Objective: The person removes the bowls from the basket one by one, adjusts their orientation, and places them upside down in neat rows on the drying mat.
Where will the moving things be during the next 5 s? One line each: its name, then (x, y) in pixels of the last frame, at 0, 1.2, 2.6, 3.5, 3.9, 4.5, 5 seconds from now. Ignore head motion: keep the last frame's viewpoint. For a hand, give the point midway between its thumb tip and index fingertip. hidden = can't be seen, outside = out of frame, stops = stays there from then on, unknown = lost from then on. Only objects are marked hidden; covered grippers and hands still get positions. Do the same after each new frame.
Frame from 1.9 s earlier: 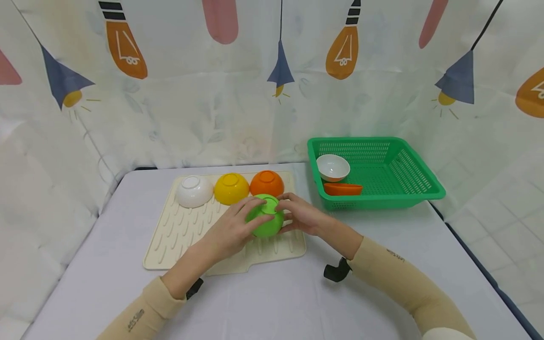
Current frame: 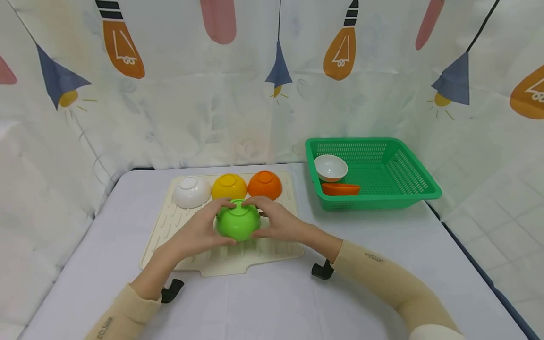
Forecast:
green plastic bowl: (238, 220) (193, 224) (186, 224) stops
left hand: (225, 227) (177, 229) (145, 223) (142, 231) stops
right hand: (236, 223) (186, 226) (227, 234) (318, 160) (344, 161) (346, 179) (344, 185)

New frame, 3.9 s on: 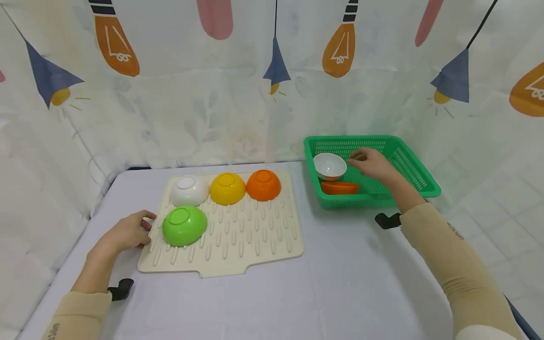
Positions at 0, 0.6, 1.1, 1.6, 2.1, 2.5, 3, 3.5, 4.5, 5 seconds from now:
large orange plastic bowl: (340, 188) (340, 188) (340, 188) (342, 188) (352, 185) (352, 173) (323, 163) (285, 186) (263, 206) (259, 212)
left hand: (138, 232) (138, 232) (138, 232) (138, 232) (139, 231) (139, 231) (155, 194) (229, 189) (239, 198) (246, 227)
right hand: (343, 159) (345, 178) (343, 184) (345, 180) (356, 173) (357, 161) (328, 153) (291, 176) (270, 191) (265, 201)

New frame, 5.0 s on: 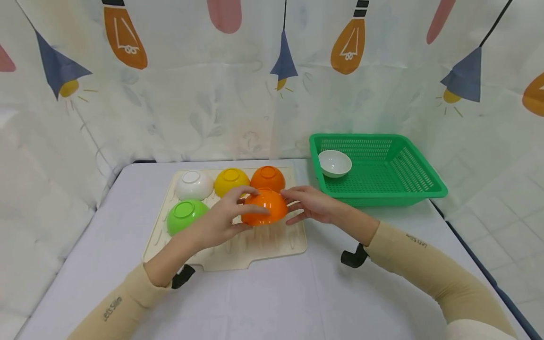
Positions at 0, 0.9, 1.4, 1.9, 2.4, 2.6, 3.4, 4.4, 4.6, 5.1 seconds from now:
large orange plastic bowl: (264, 208) (265, 214) (253, 213) (239, 212) (232, 217) stops
left hand: (251, 223) (254, 222) (241, 217) (225, 211) (219, 215) (219, 217) (188, 190) (146, 212) stops
right hand: (270, 197) (267, 202) (254, 211) (237, 210) (229, 215) (231, 217) (319, 141) (341, 151) (337, 159) (340, 162)

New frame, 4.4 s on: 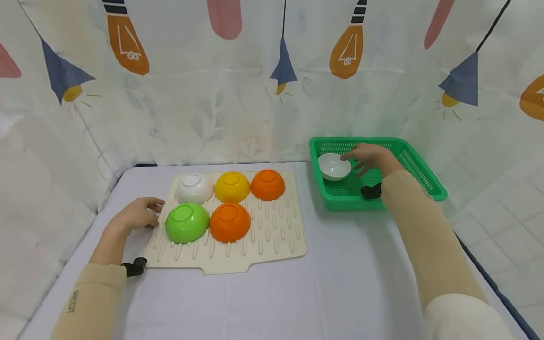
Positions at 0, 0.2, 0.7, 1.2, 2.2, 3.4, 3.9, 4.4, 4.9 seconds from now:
white bowl: (334, 167) (334, 167) (334, 168) (338, 166) (303, 151) (261, 195) (262, 194) (261, 196) (262, 198)
left hand: (147, 216) (147, 216) (149, 216) (148, 216) (148, 216) (159, 178) (223, 183) (234, 187) (234, 191)
right hand: (340, 154) (337, 162) (339, 165) (346, 157) (311, 147) (267, 187) (269, 185) (267, 187) (267, 190)

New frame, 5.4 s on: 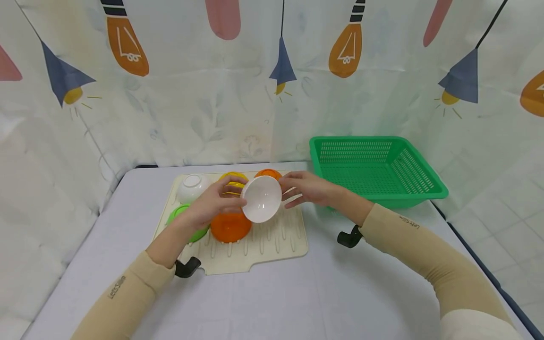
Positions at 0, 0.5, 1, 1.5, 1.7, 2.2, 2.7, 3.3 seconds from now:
left hand: (238, 194) (244, 206) (251, 212) (256, 213) (256, 212) (255, 208) (253, 208) unknown
right hand: (269, 185) (268, 180) (265, 186) (269, 188) (269, 189) (269, 189) (268, 198) unknown

